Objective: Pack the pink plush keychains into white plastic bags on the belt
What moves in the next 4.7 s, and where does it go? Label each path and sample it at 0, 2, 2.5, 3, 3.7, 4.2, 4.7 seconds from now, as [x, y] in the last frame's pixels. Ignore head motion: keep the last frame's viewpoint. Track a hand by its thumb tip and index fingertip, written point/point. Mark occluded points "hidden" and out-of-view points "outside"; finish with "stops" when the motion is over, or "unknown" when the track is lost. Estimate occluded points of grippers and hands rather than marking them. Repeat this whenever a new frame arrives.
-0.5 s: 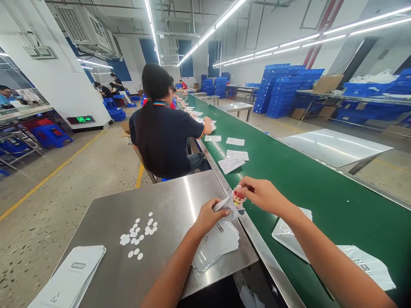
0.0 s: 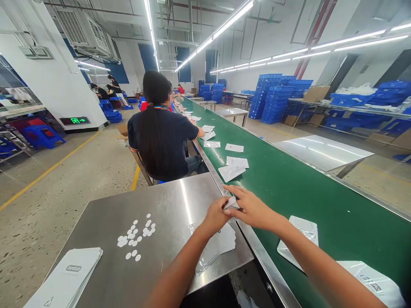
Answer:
white plastic bag: [231, 204] [249, 187] hidden hidden hidden hidden hidden
white plastic bag: hidden [245, 157] [229, 163] [228, 174] [228, 217] [213, 229] [188, 250]
white plastic bag: [66, 280] [66, 280] [66, 280] [66, 280] [66, 280] [55, 288] outside
left hand: [238, 210]/[236, 201] [207, 200]/[207, 195] [206, 200]/[206, 194] [186, 199]/[187, 189] [82, 288]/[66, 276] [74, 292]/[72, 277] outside
right hand: [230, 207]/[237, 213] [238, 153]/[240, 153] [226, 160]/[228, 158] [221, 178]/[222, 176] [225, 220]/[228, 214] [217, 233]/[219, 240] [158, 283]/[163, 251]

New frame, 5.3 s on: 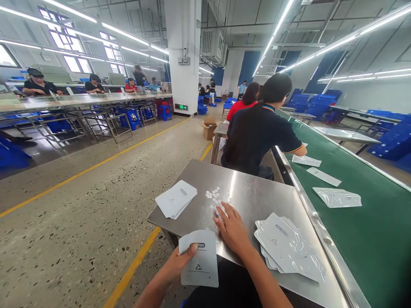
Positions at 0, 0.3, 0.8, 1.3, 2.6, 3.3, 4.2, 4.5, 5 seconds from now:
white plastic bag: [199, 258] [196, 252] [217, 249] [238, 265] [211, 282] [187, 261] [247, 270] [278, 237] [279, 241]
left hand: [197, 245]/[203, 242] [195, 239]/[197, 240] [224, 258]/[220, 255] [246, 280]/[243, 278] [204, 299]/[212, 262] [193, 253]/[193, 262] [249, 282]/[253, 279] [257, 243]/[252, 219] [269, 249]/[269, 230]
right hand: [216, 220]/[215, 209] [221, 260]/[217, 237] [247, 258]/[241, 249] [257, 273]/[249, 268] [222, 258]/[223, 263] [218, 253]/[214, 237] [270, 287]/[263, 270] [301, 231]/[300, 223] [368, 253]/[382, 265]

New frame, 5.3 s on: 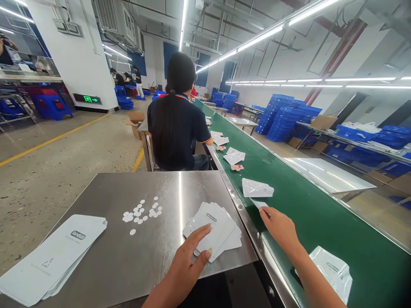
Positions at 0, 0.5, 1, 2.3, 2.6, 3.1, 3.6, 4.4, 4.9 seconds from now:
white plastic bag: [260, 205] [245, 186] [236, 174] [268, 198] [275, 200] [274, 211] [274, 211] hidden hidden
white plastic bag: hidden hidden hidden [252, 166] [252, 166] [252, 174] [237, 178] [228, 184] [233, 191]
pink plush keychain: [221, 148] [221, 148] [221, 148] [221, 148] [221, 148] [221, 148] [230, 154] [248, 164] [253, 179]
left hand: [208, 248]/[210, 225] [234, 187]/[237, 188] [231, 187]/[229, 187] [244, 179]/[244, 182] [227, 177]/[228, 179] [230, 182]/[232, 181] [244, 186]/[241, 178] [228, 190]/[224, 188] [231, 194]/[230, 191]
right hand: [261, 209]/[260, 213] [245, 173]/[240, 179] [238, 166]/[240, 169] [266, 198]/[263, 206] [280, 194]/[282, 201] [252, 171]/[248, 172] [241, 171]/[243, 174] [250, 162]/[248, 168] [247, 177]/[246, 183]

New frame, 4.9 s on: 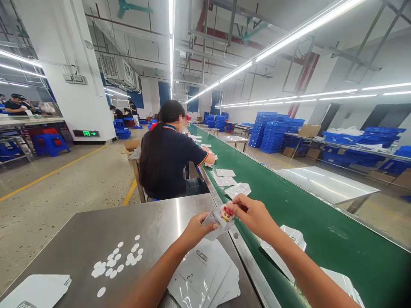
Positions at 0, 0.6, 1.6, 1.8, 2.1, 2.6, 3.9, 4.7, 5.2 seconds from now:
white plastic bag: [216, 223] [217, 229] [233, 229] [232, 243] [264, 234] [312, 277] [304, 257] [304, 257] hidden
white plastic bag: [224, 181] [224, 181] [224, 181] [224, 181] [224, 181] [224, 181] [207, 212] [215, 219] [242, 210]
pink plush keychain: hidden hidden hidden hidden hidden [220, 180] [227, 191] hidden hidden
left hand: [219, 225]/[219, 221] [220, 228]/[223, 218] [232, 234]/[232, 224] [234, 228]/[233, 230] [232, 213]/[235, 204] [212, 209]/[214, 206] [208, 205]/[210, 209] [223, 221]/[223, 216] [215, 207]/[214, 195]
right hand: [231, 204]/[233, 210] [233, 208]/[233, 213] [234, 219]/[234, 223] [237, 227]/[231, 238] [266, 228]/[261, 234] [305, 240]/[310, 241] [230, 187]/[231, 189] [219, 208]/[218, 211] [250, 196]/[251, 202]

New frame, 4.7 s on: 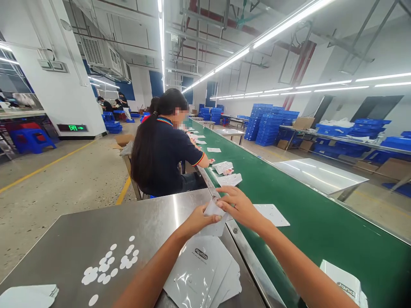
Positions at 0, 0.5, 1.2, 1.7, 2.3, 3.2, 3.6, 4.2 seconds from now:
white plastic bag: [194, 271] [194, 271] [194, 271] [194, 271] [194, 271] [194, 271] [194, 271] [205, 270]
white plastic bag: [214, 217] [240, 204] [258, 217] hidden hidden hidden hidden hidden
white plastic bag: [271, 215] [271, 215] [293, 266] [220, 239] [195, 205] [204, 224] [218, 224] [250, 222]
pink plush keychain: [227, 171] [227, 171] [227, 171] [227, 171] [244, 193] hidden hidden hidden
left hand: [223, 218]/[222, 213] [214, 204]/[212, 191] [217, 209]/[218, 200] [221, 227]/[232, 212] [213, 210]/[214, 211] [227, 227]/[225, 219] [227, 226]/[226, 208] [209, 239]/[207, 238]
right hand: [218, 205]/[217, 208] [248, 190]/[250, 196] [283, 241]/[285, 236] [252, 217]/[253, 219] [248, 186]/[250, 192] [230, 205]/[226, 210] [237, 213]/[241, 222] [253, 210]/[251, 206]

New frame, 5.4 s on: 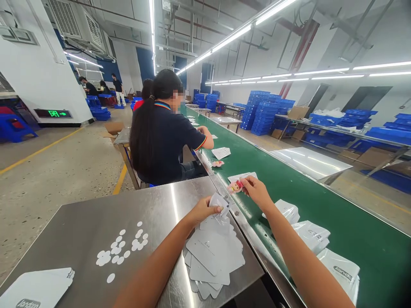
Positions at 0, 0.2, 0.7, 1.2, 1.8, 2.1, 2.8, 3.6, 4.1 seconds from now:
white plastic bag: hidden hidden hidden [213, 244] [215, 215] [213, 209] [216, 210] [259, 206] [274, 217]
white plastic bag: [217, 210] [221, 208] [220, 207] [275, 221] [302, 237] [302, 237] [302, 237] hidden hidden
pink plush keychain: [236, 187] [232, 195] hidden hidden hidden hidden hidden hidden hidden
pink plush keychain: [218, 164] [218, 164] [218, 164] [218, 164] [218, 164] [218, 164] [225, 190] hidden hidden
white plastic bag: hidden hidden hidden hidden [217, 252] [217, 252] [217, 252] [215, 245] [218, 232]
left hand: [224, 209]/[222, 206] [226, 209]/[224, 203] [232, 211]/[232, 208] [217, 233]/[217, 217] [217, 200]/[216, 190] [214, 198]/[217, 201] [223, 206]/[222, 204] [214, 222]/[208, 211] [215, 211]/[216, 215]
right hand: [241, 180]/[241, 186] [236, 183]/[238, 191] [225, 210]/[230, 219] [285, 204]/[291, 211] [223, 201]/[223, 204] [240, 173]/[238, 181] [228, 185]/[229, 187] [262, 192]/[267, 199] [224, 214]/[220, 206]

